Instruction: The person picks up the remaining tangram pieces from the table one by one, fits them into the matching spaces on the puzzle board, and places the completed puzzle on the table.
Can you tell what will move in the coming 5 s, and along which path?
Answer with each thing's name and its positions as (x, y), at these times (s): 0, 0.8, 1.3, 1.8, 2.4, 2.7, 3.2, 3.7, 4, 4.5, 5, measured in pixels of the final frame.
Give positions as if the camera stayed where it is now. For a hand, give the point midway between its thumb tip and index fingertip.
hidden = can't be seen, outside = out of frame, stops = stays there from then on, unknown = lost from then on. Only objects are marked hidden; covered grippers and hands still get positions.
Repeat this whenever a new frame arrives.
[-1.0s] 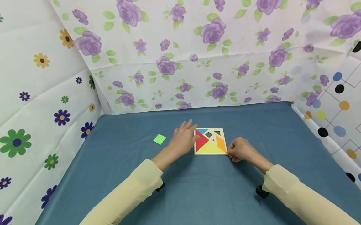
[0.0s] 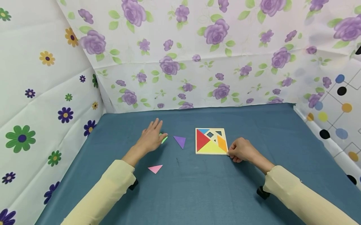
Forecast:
left hand: (163, 127) (162, 134) (162, 136) (162, 138) (163, 138) (163, 138) (163, 138) (162, 139) (162, 138) (161, 137) (157, 135)

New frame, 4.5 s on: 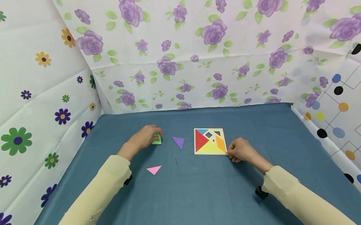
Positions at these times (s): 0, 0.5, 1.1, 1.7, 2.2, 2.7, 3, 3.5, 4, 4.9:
green square tangram piece: (157, 139) (154, 140) (152, 140) (152, 139) (151, 140) (155, 136) (163, 133) (179, 131) (193, 131) (206, 132)
left hand: (160, 138) (155, 136) (151, 136) (150, 135) (150, 137) (156, 132) (163, 129) (179, 127) (193, 126) (205, 128)

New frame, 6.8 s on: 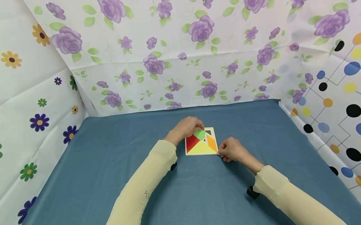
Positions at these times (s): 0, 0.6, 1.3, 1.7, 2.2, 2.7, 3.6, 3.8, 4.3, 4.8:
left hand: (200, 129) (199, 129) (199, 130) (199, 131) (199, 132) (199, 132) (193, 127) (190, 127) (180, 129) (171, 135)

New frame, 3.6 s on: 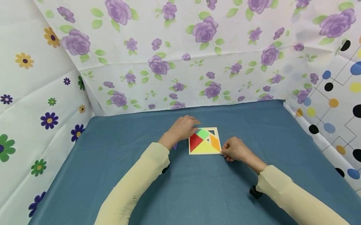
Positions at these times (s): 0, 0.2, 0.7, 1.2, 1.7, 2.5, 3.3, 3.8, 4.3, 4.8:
left hand: (197, 126) (194, 127) (184, 129) (175, 135) (164, 144) (154, 166) (151, 170) stops

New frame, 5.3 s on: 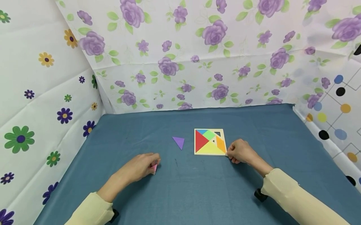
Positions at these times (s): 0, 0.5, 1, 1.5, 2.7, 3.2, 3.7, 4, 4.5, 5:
pink triangle tangram piece: (154, 168) (151, 168) (147, 168) (144, 167) (141, 169) (142, 168) (154, 160) (163, 156) (173, 149) (185, 145)
left hand: (156, 167) (152, 165) (146, 166) (146, 164) (141, 165) (140, 166) (152, 157) (160, 154) (170, 147) (181, 142)

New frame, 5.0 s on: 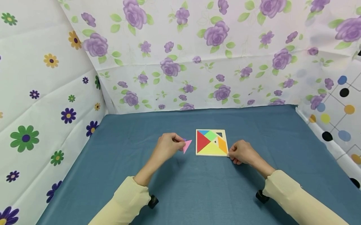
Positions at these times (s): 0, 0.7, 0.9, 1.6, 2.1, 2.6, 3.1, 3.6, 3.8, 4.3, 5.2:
pink triangle tangram piece: (186, 145) (204, 139) (207, 139) (213, 140) (215, 141) stops
left hand: (183, 143) (200, 137) (203, 137) (209, 139) (211, 138) (211, 139) (211, 140) (211, 140) (210, 139) (209, 139) (206, 133)

